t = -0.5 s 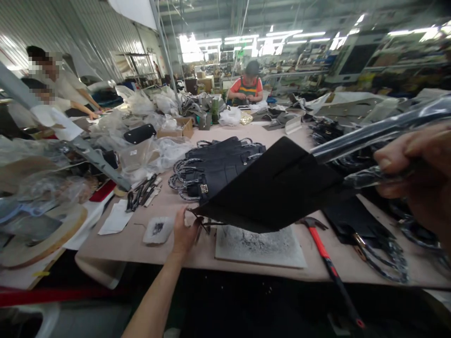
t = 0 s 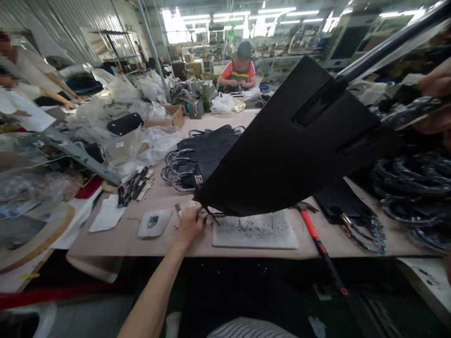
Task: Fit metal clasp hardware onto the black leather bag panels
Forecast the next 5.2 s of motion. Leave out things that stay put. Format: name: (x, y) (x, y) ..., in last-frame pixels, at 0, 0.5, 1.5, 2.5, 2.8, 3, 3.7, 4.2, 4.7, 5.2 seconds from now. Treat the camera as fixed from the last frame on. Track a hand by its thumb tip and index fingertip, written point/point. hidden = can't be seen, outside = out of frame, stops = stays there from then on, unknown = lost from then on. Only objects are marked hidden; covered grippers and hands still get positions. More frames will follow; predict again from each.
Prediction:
black leather bag panel with handles: (296, 150) (255, 166) (244, 197) (244, 197) (244, 196) (244, 196) (243, 194) stops
metal punch with wide head: (179, 211) (179, 211) (179, 211) (179, 211) (185, 212) (185, 214) (218, 219) (216, 219) (218, 219) (220, 216)
left hand: (202, 213)/(202, 206) (232, 240)/(227, 246) (254, 261)/(250, 268) (190, 216)/(182, 220) (187, 221)/(182, 221) (191, 216)/(184, 216) (226, 227)/(223, 221) (223, 226)/(219, 223) (225, 226)/(221, 223) (227, 226)/(224, 221)

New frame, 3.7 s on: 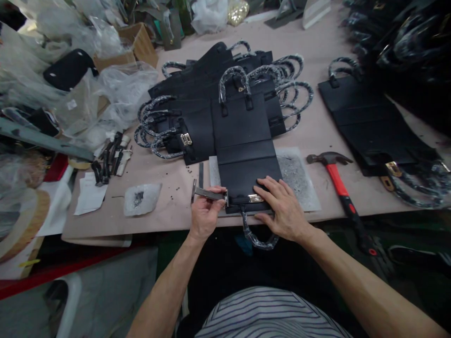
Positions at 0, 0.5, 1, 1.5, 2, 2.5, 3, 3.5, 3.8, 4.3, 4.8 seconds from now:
red-handled claw hammer: (342, 190) (342, 190) (342, 190) (342, 190) (342, 190) (342, 190) (342, 190) (342, 190) (338, 187) (352, 194) (323, 190)
metal punch with wide head: (209, 194) (207, 191) (212, 190) (217, 188) (222, 194) (236, 197) (244, 203) (245, 206) (236, 209) (226, 211) (227, 209)
left hand: (224, 199)/(219, 192) (221, 198)/(215, 195) (222, 199)/(218, 195) (225, 197)/(222, 192) (227, 199)/(225, 195) (231, 199)/(231, 196) (232, 200)/(235, 196) (234, 200)/(238, 195) (233, 201)/(237, 197) (233, 202)/(236, 201) (233, 202)/(236, 201)
right hand: (256, 212)/(254, 189) (255, 212)/(253, 188) (255, 212)/(254, 188) (255, 212)/(254, 188) (256, 211)/(255, 189) (257, 211)/(255, 188) (259, 211)/(255, 189) (302, 192)/(302, 177) (338, 188)/(343, 190) (341, 188)/(344, 191) (320, 208)/(329, 218)

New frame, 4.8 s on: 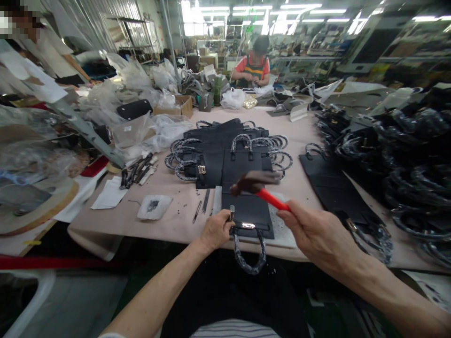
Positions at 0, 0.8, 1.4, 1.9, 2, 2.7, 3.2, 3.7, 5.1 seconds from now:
red-handled claw hammer: (285, 208) (314, 216) (324, 239) stops
metal punch with wide head: (232, 213) (232, 213) (230, 212) (214, 201) (212, 201) (251, 212) (255, 215) (258, 213) (261, 224)
left hand: (231, 222)/(234, 221) (231, 221)/(235, 219) (233, 220)/(235, 217) (225, 209)/(224, 209) (224, 208)/(222, 208) (261, 218)/(261, 216) (264, 221)/(265, 218) (268, 220)/(269, 217) (268, 226)/(272, 225)
right hand: (281, 214)/(288, 225) (312, 220)/(314, 233) (263, 228)/(263, 212) (256, 232)/(256, 213) (256, 232)/(256, 213) (279, 234)/(272, 233) (280, 238)/(268, 233) (279, 239)/(268, 233) (282, 232)/(273, 225)

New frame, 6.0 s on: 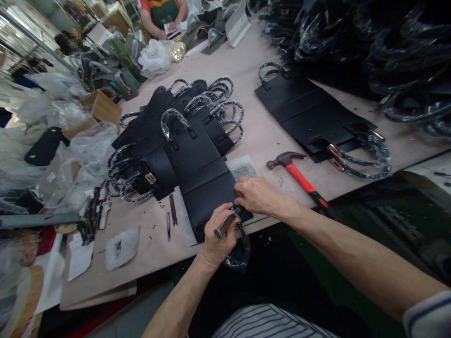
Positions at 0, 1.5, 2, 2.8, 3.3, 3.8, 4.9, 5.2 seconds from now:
red-handled claw hammer: (307, 186) (307, 186) (307, 186) (291, 202) (324, 183) (307, 239) (289, 183) (289, 183)
metal punch with wide head: (226, 224) (225, 215) (231, 209) (232, 211) (232, 209) (233, 211) (234, 207) (201, 197)
left hand: (235, 218)/(237, 214) (235, 213)/(236, 210) (237, 212)/(240, 209) (236, 213)/(239, 209) (237, 213)/(239, 211) (237, 213)/(239, 211) (238, 213)/(240, 211) (218, 200)/(222, 197)
right hand: (237, 199)/(240, 196) (238, 191)/(238, 189) (276, 180)/(278, 178) (287, 211)/(297, 212) (309, 209)/(321, 218) (333, 270)/(354, 266) (253, 211)/(247, 190) (243, 216)/(234, 198)

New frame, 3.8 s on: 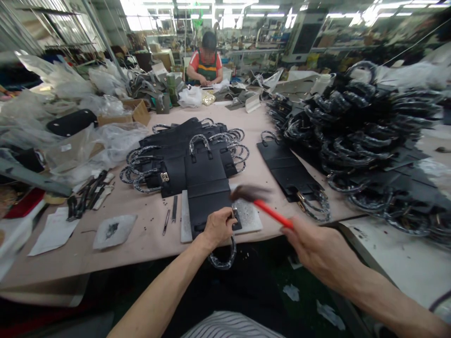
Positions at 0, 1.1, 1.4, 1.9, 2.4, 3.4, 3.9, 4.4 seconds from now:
red-handled claw hammer: (283, 222) (272, 210) stops
metal punch with wide head: (234, 214) (235, 211) (216, 195) (143, 209) (148, 214) stops
left hand: (233, 220)/(235, 218) (235, 220)/(236, 218) (225, 204)/(228, 203) (150, 214)/(147, 222) (203, 230)/(203, 228) (194, 236)/(203, 235) (178, 223)/(184, 219) (170, 215)/(168, 216)
right hand: (293, 226)/(302, 235) (244, 222)/(243, 206) (235, 225)/(231, 210) (236, 228)/(229, 213) (234, 226)/(228, 216) (238, 229)/(234, 236) (231, 226)/(226, 223) (225, 224)/(224, 216)

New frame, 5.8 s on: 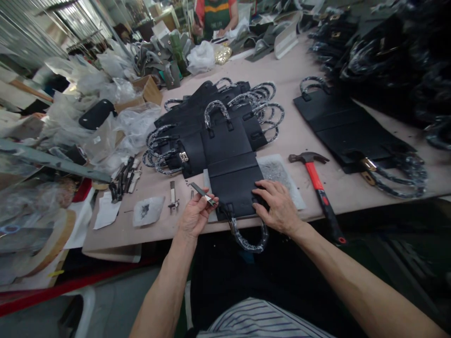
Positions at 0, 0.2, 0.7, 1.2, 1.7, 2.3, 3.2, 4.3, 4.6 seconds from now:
red-handled claw hammer: (319, 185) (319, 185) (319, 185) (319, 185) (319, 185) (319, 185) (322, 187) (333, 196) (311, 182)
flat dark metal punch: (202, 193) (209, 190) (225, 201) (229, 203) (229, 205) (232, 203) (236, 199) stops
left hand: (208, 196)/(208, 192) (219, 195)/(213, 191) (234, 204)/(234, 200) (236, 205)/(237, 201) (236, 206)/(236, 201) (237, 205)/(239, 201) stops
right hand: (256, 203)/(253, 193) (256, 204)/(253, 193) (255, 204)/(253, 193) (256, 203)/(254, 192) (256, 203)/(253, 192) (256, 204)/(253, 192) (312, 193)/(315, 191) (313, 217)/(318, 227) (311, 195)/(324, 207)

